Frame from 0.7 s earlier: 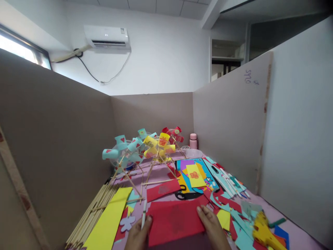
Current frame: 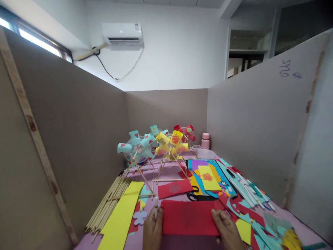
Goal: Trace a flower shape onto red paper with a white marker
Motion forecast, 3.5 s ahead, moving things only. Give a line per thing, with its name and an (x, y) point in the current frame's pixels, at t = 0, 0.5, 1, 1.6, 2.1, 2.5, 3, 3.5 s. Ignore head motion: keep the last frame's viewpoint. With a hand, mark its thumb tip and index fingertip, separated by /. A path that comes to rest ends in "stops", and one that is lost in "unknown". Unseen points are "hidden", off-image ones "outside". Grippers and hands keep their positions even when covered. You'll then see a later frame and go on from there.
white marker with green tip: (156, 210) (156, 210) (157, 206) (150, 208) (151, 206) (152, 207) stops
red paper sheet with dark smudge: (190, 218) (190, 219) (188, 218) (179, 181) (177, 187) (177, 188) (176, 189) hidden
left hand: (163, 207)/(163, 219) (162, 205)/(161, 219) (164, 203)/(162, 217) (158, 203)/(157, 217) (158, 202)/(158, 215) (159, 204)/(159, 216) (160, 204)/(161, 216) (161, 205)/(162, 219)
right hand: (211, 209)/(213, 224) (211, 210)/(212, 222) (210, 209)/(213, 220) (192, 173)/(192, 173) (188, 179)/(189, 179) stops

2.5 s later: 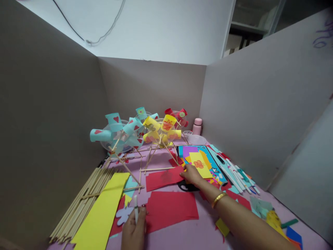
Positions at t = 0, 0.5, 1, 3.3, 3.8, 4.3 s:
white marker with green tip: (136, 210) (138, 210) (139, 211) (163, 233) outside (217, 233)
left hand: (145, 206)/(146, 217) (147, 207)/(148, 216) (148, 209)/(149, 219) (164, 233)/(163, 247) outside (160, 230)/(159, 212)

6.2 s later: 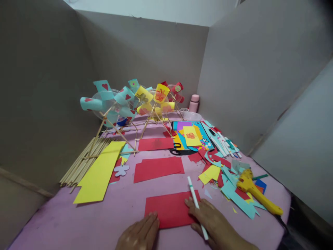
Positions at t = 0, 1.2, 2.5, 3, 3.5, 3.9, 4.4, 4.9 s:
white marker with green tip: (198, 208) (191, 215) (196, 187) (199, 188) (204, 187) (208, 188) (190, 219) (194, 225)
lavender flower-shaped template: (121, 170) (121, 170) (138, 174) (180, 196) (183, 191) (176, 200) (177, 208) (178, 215)
plain red paper sheet: (173, 210) (179, 208) (175, 212) stops
right hand: (193, 223)/(185, 213) (189, 235)/(176, 228) (189, 182)/(187, 189) (186, 191)/(192, 192) (190, 188)/(195, 190) (194, 184)/(198, 187) (185, 218)/(178, 219) (189, 229)/(182, 224)

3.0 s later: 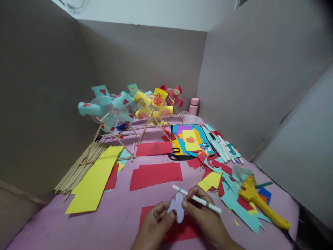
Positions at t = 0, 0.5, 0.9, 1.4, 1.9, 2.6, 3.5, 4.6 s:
white marker with green tip: (197, 199) (202, 198) (207, 199) (188, 233) (192, 239) (186, 235) (192, 234) (213, 222)
lavender flower-shaped template: (177, 207) (180, 202) (173, 212) (174, 220) (175, 227) (167, 218) (172, 220) (171, 220)
left hand: (176, 210)/(178, 214) (168, 205)/(166, 197) (159, 225)/(172, 216) (176, 241)/(177, 227) (176, 249)/(176, 227) (151, 241)/(154, 217) (171, 245)/(173, 226) unknown
right hand: (183, 202)/(189, 202) (187, 198)/(193, 200) (192, 194)/(196, 197) (182, 231)/(175, 232) (187, 244)/(179, 238) (182, 243)/(175, 238) (188, 247)/(184, 239) (211, 204)/(212, 224)

